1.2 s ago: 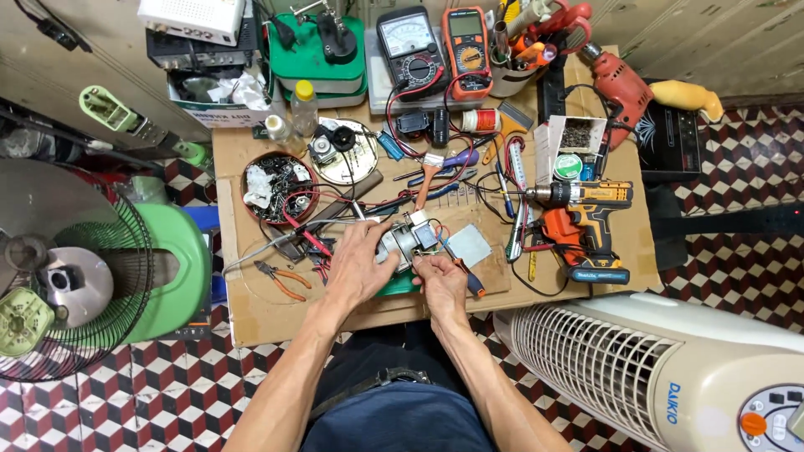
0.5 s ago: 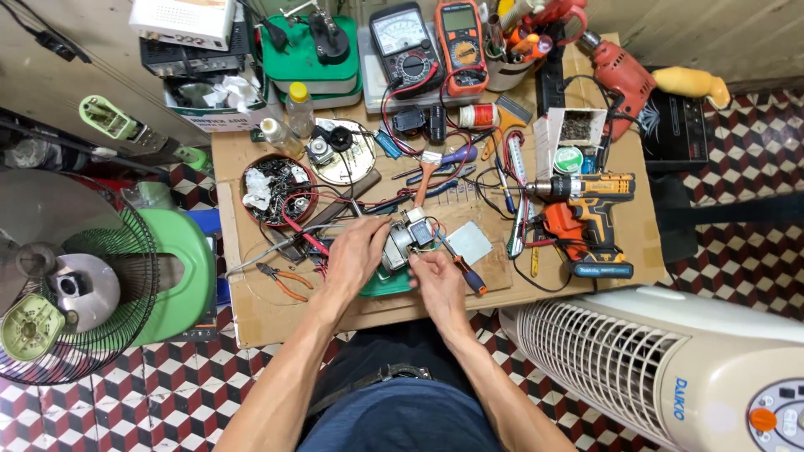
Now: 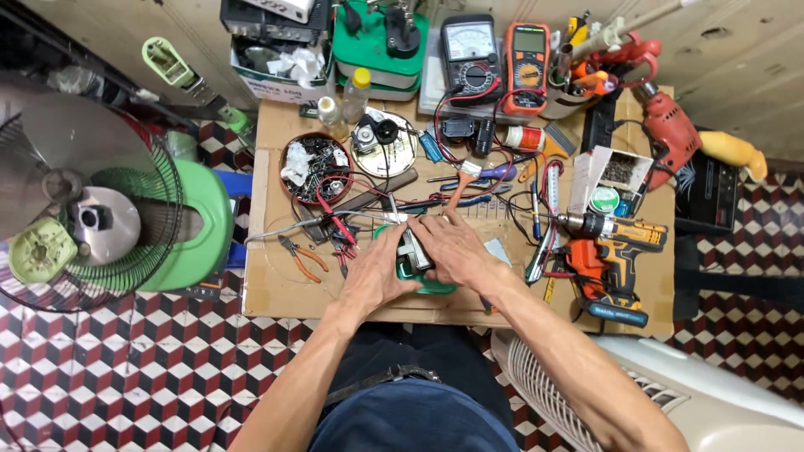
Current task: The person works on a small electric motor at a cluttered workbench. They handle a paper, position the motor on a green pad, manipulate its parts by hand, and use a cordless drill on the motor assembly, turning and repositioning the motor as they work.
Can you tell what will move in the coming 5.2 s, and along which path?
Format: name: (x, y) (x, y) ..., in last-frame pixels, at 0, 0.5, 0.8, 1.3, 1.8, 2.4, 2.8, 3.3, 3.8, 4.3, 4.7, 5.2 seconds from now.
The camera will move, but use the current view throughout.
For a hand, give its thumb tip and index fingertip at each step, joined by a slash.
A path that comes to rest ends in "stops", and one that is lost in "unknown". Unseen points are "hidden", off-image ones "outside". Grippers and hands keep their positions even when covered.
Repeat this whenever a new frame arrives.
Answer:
small metal electric motor: (416, 250) (415, 250) (415, 250) (421, 244) (421, 255) (423, 250) (426, 247) (425, 247) (382, 245) (376, 220) stops
left hand: (418, 289)/(401, 222) (416, 283)/(405, 220) (415, 281)/(406, 220) (415, 281)/(410, 206) (438, 299)/(394, 248) (433, 278)/(397, 229) (435, 276)/(396, 222) (434, 276)/(398, 223) (407, 261)/(378, 236) (353, 217)/(388, 219) (348, 208)/(382, 209) (363, 214)/(379, 211)
right hand: (432, 277)/(412, 217) (425, 275)/(414, 225) (426, 273)/(413, 225) (429, 276)/(430, 219) (414, 288)/(436, 232) (421, 282)/(442, 223) (420, 279)/(441, 221) (419, 278)/(440, 222) (393, 277)/(393, 217) (462, 203)/(452, 207) (417, 235)/(416, 227) (403, 230)/(398, 215)

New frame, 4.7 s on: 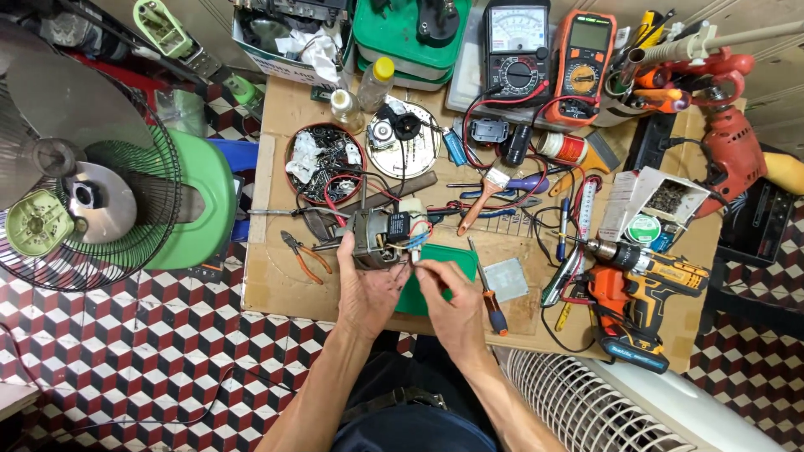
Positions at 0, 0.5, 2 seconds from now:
small metal electric motor: (379, 237) (379, 242) (379, 266)
left hand: (345, 235)/(385, 231) (362, 242)/(381, 235) (371, 268)/(369, 252)
right hand: (419, 275)/(419, 264) (404, 270)/(400, 255) (408, 254)/(409, 253)

